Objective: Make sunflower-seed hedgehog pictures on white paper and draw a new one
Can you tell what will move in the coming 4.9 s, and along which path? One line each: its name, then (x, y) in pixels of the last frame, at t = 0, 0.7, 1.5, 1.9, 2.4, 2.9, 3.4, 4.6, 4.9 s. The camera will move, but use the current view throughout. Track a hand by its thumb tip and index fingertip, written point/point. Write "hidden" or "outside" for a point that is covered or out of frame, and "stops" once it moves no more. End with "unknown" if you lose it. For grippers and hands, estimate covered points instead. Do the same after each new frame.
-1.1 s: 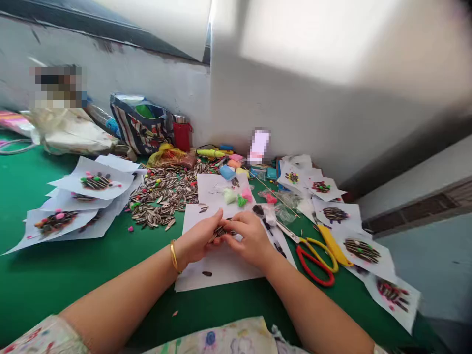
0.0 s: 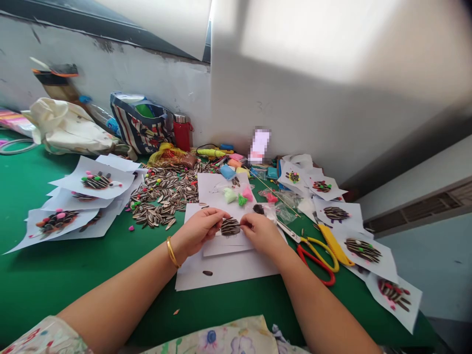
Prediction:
handful of sunflower seeds: hidden hidden (214, 225) (219, 234) (220, 237) hidden hidden (211, 224) hidden
left hand: (228, 213)/(229, 218) (227, 213)/(229, 217) (218, 204)/(228, 218) (227, 209)/(228, 234) (225, 208)/(229, 235) (237, 223)/(228, 230) (229, 214)/(228, 220) (221, 213)/(227, 216) (231, 217)/(230, 218)
right hand: (244, 227)/(240, 228) (239, 227)/(236, 230) (241, 223)/(235, 224) (225, 234)/(220, 227) (230, 229)/(226, 229) (237, 225)/(234, 221) (245, 228)/(241, 230) (240, 225)/(236, 227) (236, 225)/(231, 223)

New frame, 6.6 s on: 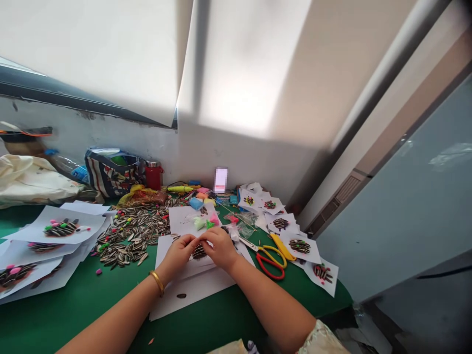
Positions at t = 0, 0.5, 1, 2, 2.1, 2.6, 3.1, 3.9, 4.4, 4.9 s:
left hand: (203, 238)/(200, 246) (200, 240)/(200, 243) (200, 241)/(200, 244) (203, 244)/(203, 245) (203, 244)/(203, 245) (194, 235)/(195, 237) (194, 232)/(194, 236) stops
right hand: (202, 242)/(198, 241) (204, 241)/(200, 242) (205, 243)/(200, 242) (206, 245)/(202, 244) (206, 245)/(202, 244) (212, 235)/(208, 233) (215, 244)/(210, 244) stops

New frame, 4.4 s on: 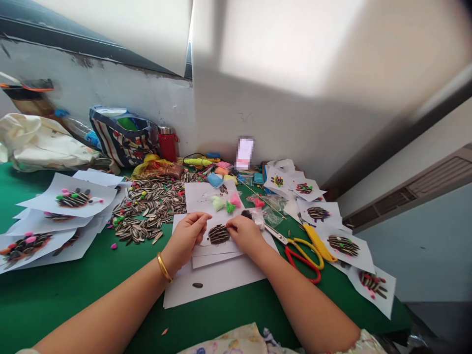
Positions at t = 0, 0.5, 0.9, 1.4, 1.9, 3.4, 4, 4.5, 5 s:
handful of sunflower seeds: hidden hidden (198, 227) (204, 239) (207, 244) hidden hidden (200, 234) (202, 235)
left hand: (210, 215)/(211, 218) (210, 215)/(210, 218) (204, 213)/(209, 216) (207, 216)/(219, 229) (213, 217)/(219, 239) (214, 224)/(216, 230) (215, 223)/(216, 229) (211, 222)/(213, 224) (198, 214)/(214, 216)
right hand: (230, 228)/(226, 229) (230, 228)/(225, 228) (230, 228)/(224, 228) (217, 237)/(211, 234) (213, 242)/(211, 244) (234, 230)/(229, 232) (232, 230)/(227, 232) (230, 230)/(227, 232) (231, 228)/(226, 227)

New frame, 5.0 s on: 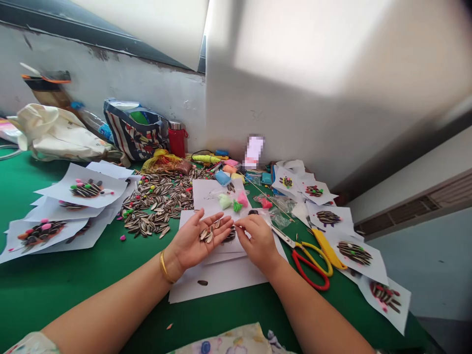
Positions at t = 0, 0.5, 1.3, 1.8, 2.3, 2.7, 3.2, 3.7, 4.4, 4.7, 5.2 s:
handful of sunflower seeds: (209, 232) (212, 241) (197, 227) (197, 224) (198, 224) (198, 224) (202, 231) (210, 244) (214, 242) (215, 246) hidden
single sunflower seed: hidden hidden hidden hidden hidden hidden hidden hidden (221, 236) (227, 232) (235, 227)
left hand: (206, 211)/(221, 214) (211, 214)/(233, 221) (201, 207)/(210, 210) (201, 209)/(208, 212) (201, 209)/(208, 212) (202, 209)/(209, 213) (201, 209)/(214, 212) (211, 214)/(231, 220) (220, 219)/(229, 226) (229, 230)/(227, 235) (209, 210)/(212, 215)
right hand: (239, 227)/(233, 226) (227, 237)/(220, 233) (243, 226)/(240, 226) (241, 233)/(237, 235) (240, 232)/(236, 235) (239, 232)/(235, 234) (239, 228)/(235, 230) (218, 244)/(214, 240) (227, 238)/(220, 236) (231, 232)/(226, 231) (238, 229)/(234, 228)

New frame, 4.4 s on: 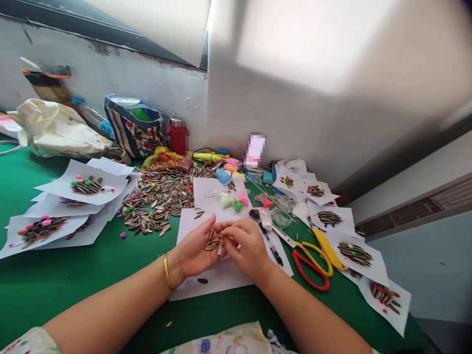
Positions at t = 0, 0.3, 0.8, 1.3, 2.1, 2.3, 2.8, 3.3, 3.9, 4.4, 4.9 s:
single sunflower seed: (221, 235) (227, 231) (235, 226) (239, 231) (235, 232) (235, 232) (234, 231) hidden hidden hidden hidden
left hand: (220, 218)/(229, 225) (229, 229)/(227, 234) (210, 208)/(213, 213) (203, 210)/(203, 204) (221, 250)/(227, 221) (220, 251)/(226, 221) (217, 248)/(225, 219) (218, 248)/(226, 224) (221, 232)/(222, 219) (210, 210)/(208, 220) (206, 212)/(211, 206)
right hand: (227, 237)/(220, 235) (232, 231)/(226, 229) (239, 228)/(235, 227) (244, 233)/(239, 234) (240, 233)/(235, 235) (239, 232)/(234, 235) (239, 233)/(234, 233) (244, 231)/(236, 227) (246, 225)/(239, 218) (243, 223)/(239, 225) (245, 220)/(240, 213)

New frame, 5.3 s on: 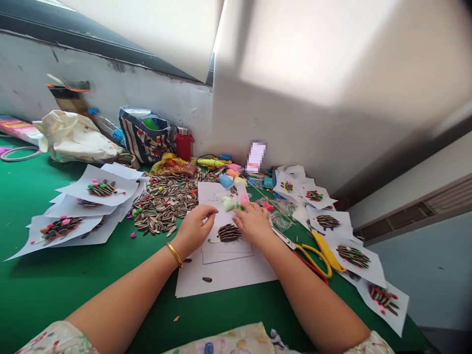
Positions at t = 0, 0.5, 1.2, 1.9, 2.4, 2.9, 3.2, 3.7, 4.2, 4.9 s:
small bag of green clay: (240, 206) (236, 225) (237, 229) (239, 229) (238, 229) (234, 228) (234, 228) (243, 206) (236, 207) (236, 207)
left hand: (214, 215)/(218, 214) (222, 220)/(223, 211) (225, 224)/(224, 226) (227, 230)/(228, 231) (229, 225)/(232, 227) (228, 220)/(231, 228) (230, 226)/(231, 230) (216, 218)/(218, 212) (213, 225)/(218, 222) (212, 227)/(209, 229)
right hand: (234, 219)/(234, 213) (237, 231)/(237, 225) (239, 233)/(236, 221) (242, 230)/(237, 234) (233, 236)/(234, 218) (238, 233)/(232, 222) (240, 231)/(234, 224) (249, 224)/(249, 203) (276, 218)/(271, 212) (264, 234)/(259, 232)

